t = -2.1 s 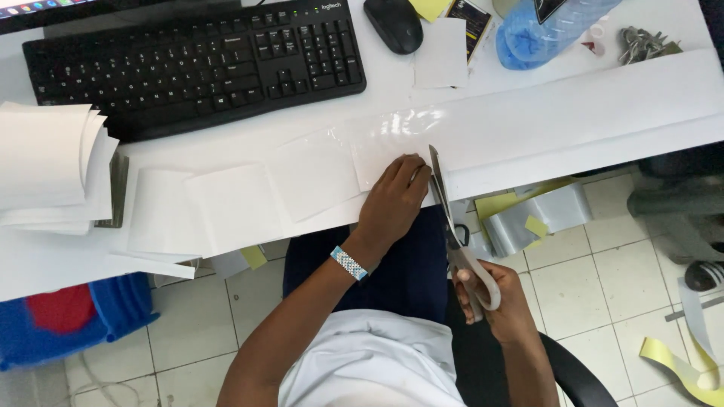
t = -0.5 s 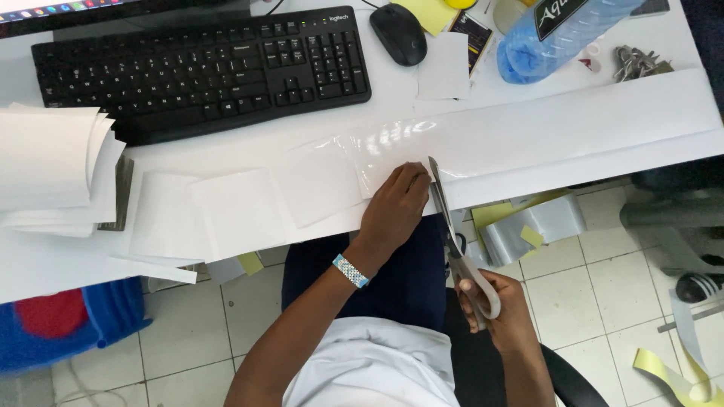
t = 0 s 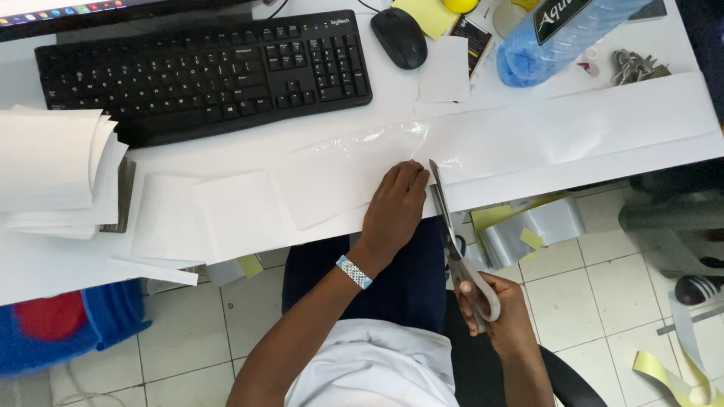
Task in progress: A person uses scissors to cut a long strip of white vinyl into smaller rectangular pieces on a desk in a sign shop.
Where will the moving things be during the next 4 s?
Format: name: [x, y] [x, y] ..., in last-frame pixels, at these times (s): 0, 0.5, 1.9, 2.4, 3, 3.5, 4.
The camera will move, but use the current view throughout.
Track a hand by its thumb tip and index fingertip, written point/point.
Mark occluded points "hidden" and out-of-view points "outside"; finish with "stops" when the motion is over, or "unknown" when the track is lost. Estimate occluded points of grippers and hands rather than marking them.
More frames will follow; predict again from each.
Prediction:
grey-handled scissors: [456, 254] [453, 248] [449, 240] [452, 240] [452, 231] [444, 224] [441, 226]
right hand: [459, 283]/[457, 296] [457, 274]/[449, 288] [466, 275]/[444, 276] [483, 273]/[447, 277] [473, 257]/[450, 268] [455, 244]/[447, 262] [445, 247]/[440, 259]

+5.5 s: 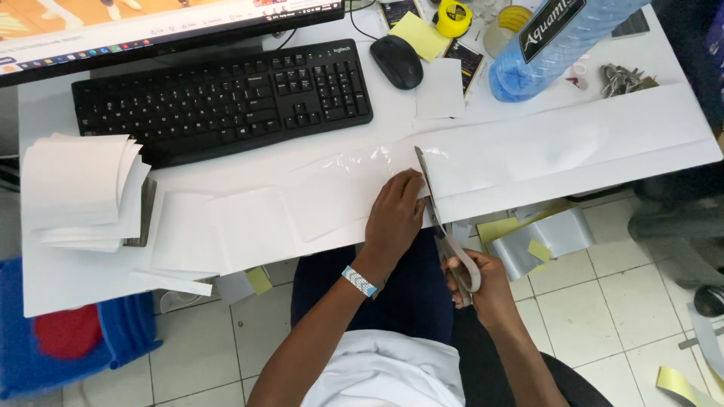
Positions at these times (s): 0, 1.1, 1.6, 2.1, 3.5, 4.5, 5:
grey-handled scissors: [442, 235] [438, 214] [438, 214] [439, 214] [453, 209] [467, 207] [469, 214]
long white vinyl strip: [532, 147] [529, 147] [529, 147] [530, 148] [535, 147] [563, 143] [563, 143]
white vinyl rectangle: hidden hidden hidden hidden hidden [389, 173] [351, 190]
left hand: [418, 199]/[422, 181] [420, 197]/[422, 179] [419, 196]/[421, 178] [421, 197]/[422, 177] [421, 200]/[430, 195] [424, 201]/[433, 187] [427, 218]/[429, 184]
right hand: [446, 258]/[444, 266] [439, 234]/[437, 245] [442, 233]/[439, 245] [443, 232]/[440, 245] [472, 208]/[459, 236] [468, 225]/[466, 233] [467, 233]/[466, 241]

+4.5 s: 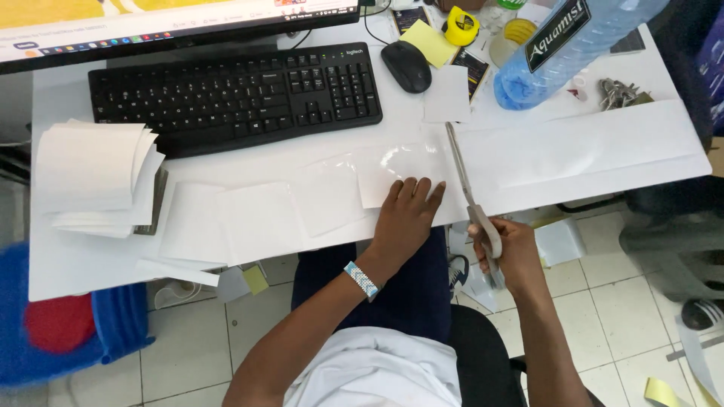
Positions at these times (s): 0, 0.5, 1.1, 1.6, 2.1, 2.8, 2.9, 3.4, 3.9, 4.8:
grey-handled scissors: [473, 208] [475, 216] [476, 220] [504, 256] [488, 262] [494, 300] [493, 302] [486, 301] [493, 297] [479, 294]
long white vinyl strip: [566, 147] [566, 147] [565, 158] [540, 164] [531, 164] [537, 166] [540, 165] [537, 161] stops
white vinyl rectangle: [264, 222] [264, 222] [263, 224] [248, 230] [236, 242] stops
white vinyl rectangle: [333, 196] [333, 198] [324, 198] [300, 203] [286, 207] stops
white vinyl rectangle: [398, 173] [359, 188] [358, 195] [332, 202] [318, 202] stops
left hand: [431, 202]/[441, 188] [434, 219]/[437, 185] [452, 214]/[439, 196] [412, 231]/[408, 188] [425, 232]/[427, 182] [443, 218]/[441, 205] [434, 211]/[441, 201] [432, 211]/[440, 199] [443, 212]/[446, 203] [443, 210]/[445, 203]
right hand: [474, 226]/[471, 234] [472, 233]/[471, 242] [477, 239]/[474, 248] [501, 281]/[496, 295] [485, 288]/[487, 308] [496, 322]/[494, 339] [496, 326]/[489, 334] [486, 334]/[481, 331] [514, 330]/[511, 312] [488, 343]/[486, 306]

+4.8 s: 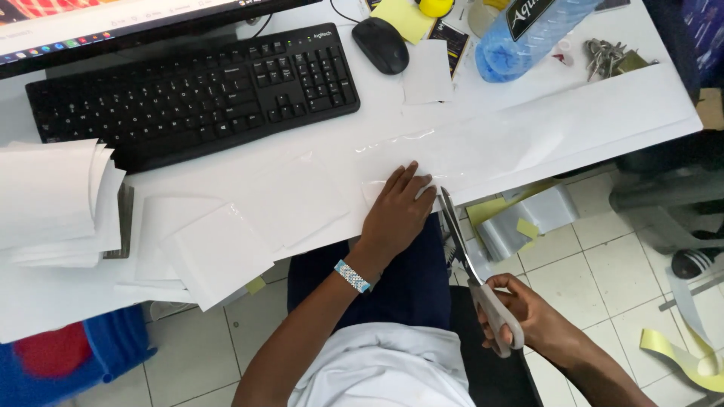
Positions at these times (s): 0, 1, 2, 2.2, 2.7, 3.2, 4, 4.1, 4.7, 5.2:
grey-handled scissors: [475, 280] [467, 262] [462, 249] [461, 249] [460, 248] stops
left hand: [431, 199]/[433, 190] [427, 199]/[430, 192] [428, 199]/[432, 191] [428, 199]/[433, 192] [426, 197]/[429, 193] [425, 197]/[424, 199] [425, 196]/[424, 194] [424, 195]/[424, 194] [414, 195]/[424, 186] [414, 190]/[419, 183]
right hand: [489, 332]/[483, 291] [490, 295]/[475, 270] [489, 286]/[469, 260] [486, 287]/[468, 258] [470, 274]/[455, 282] [464, 274]/[457, 288] [455, 278]/[455, 289] [455, 279]/[454, 287] [459, 276]/[454, 286] [465, 272]/[456, 285]

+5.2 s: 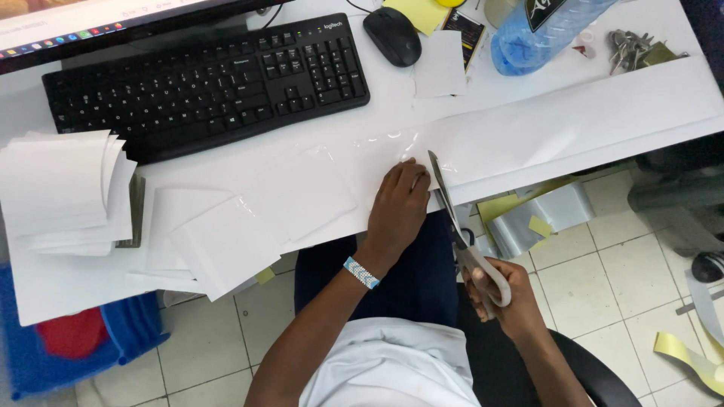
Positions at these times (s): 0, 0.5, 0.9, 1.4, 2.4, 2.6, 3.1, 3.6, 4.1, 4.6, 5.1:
grey-handled scissors: [463, 244] [458, 233] [456, 232] [453, 232] [450, 234] [450, 233] [449, 221] [444, 209] stops
right hand: [473, 269]/[464, 282] [460, 259]/[457, 270] [459, 257]/[459, 267] [455, 258]/[454, 268] [453, 260]/[451, 267] [452, 260]/[451, 266] [454, 248]/[450, 259] [450, 230]/[445, 244] [445, 233]/[443, 241] [443, 232]/[441, 238] [449, 227]/[444, 235]

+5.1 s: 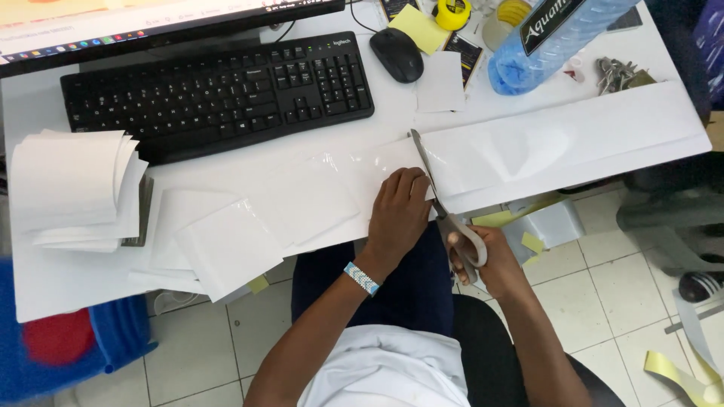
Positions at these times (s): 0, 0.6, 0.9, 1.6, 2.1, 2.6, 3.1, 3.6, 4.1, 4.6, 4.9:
grey-handled scissors: [442, 214] [454, 209] [462, 203] [460, 207] [453, 213] [475, 203] [474, 207] [474, 206] [484, 217] [475, 257] [467, 256]
long white vinyl strip: [529, 142] [533, 143] [535, 142] [560, 135] [560, 135] [560, 135] [560, 135] [560, 135] [553, 139] [534, 145] [521, 143]
white vinyl rectangle: [230, 250] [230, 250] [230, 250] [230, 250] [230, 250] [230, 250] [226, 250] [205, 249] [210, 251] [209, 264] [205, 266]
white vinyl rectangle: [311, 200] [311, 200] [311, 200] [311, 200] [311, 200] [305, 205] [287, 204] [272, 204] [278, 205] [275, 209] [269, 201]
white vinyl rectangle: hidden hidden hidden [393, 175] [392, 176] [366, 190] [345, 196] [348, 193] [336, 192] [305, 219] [286, 220]
left hand: [424, 200]/[426, 180] [424, 195]/[429, 187] [425, 194]/[433, 187] [429, 202]/[434, 193] [430, 202]/[435, 193] [430, 210]/[433, 184] [429, 229]/[435, 186] [422, 213]/[429, 181] [440, 227]/[425, 180] [432, 225]/[416, 182] [410, 208]/[414, 179]
right hand: [448, 236]/[443, 244] [472, 216]/[460, 242] [490, 198]/[474, 233] [482, 208]/[469, 237] [459, 228]/[457, 243] [476, 226]/[478, 233] [469, 228]/[470, 237] [476, 229]/[469, 234] [486, 244]/[481, 247] [475, 290]/[472, 289] [472, 289]/[471, 293]

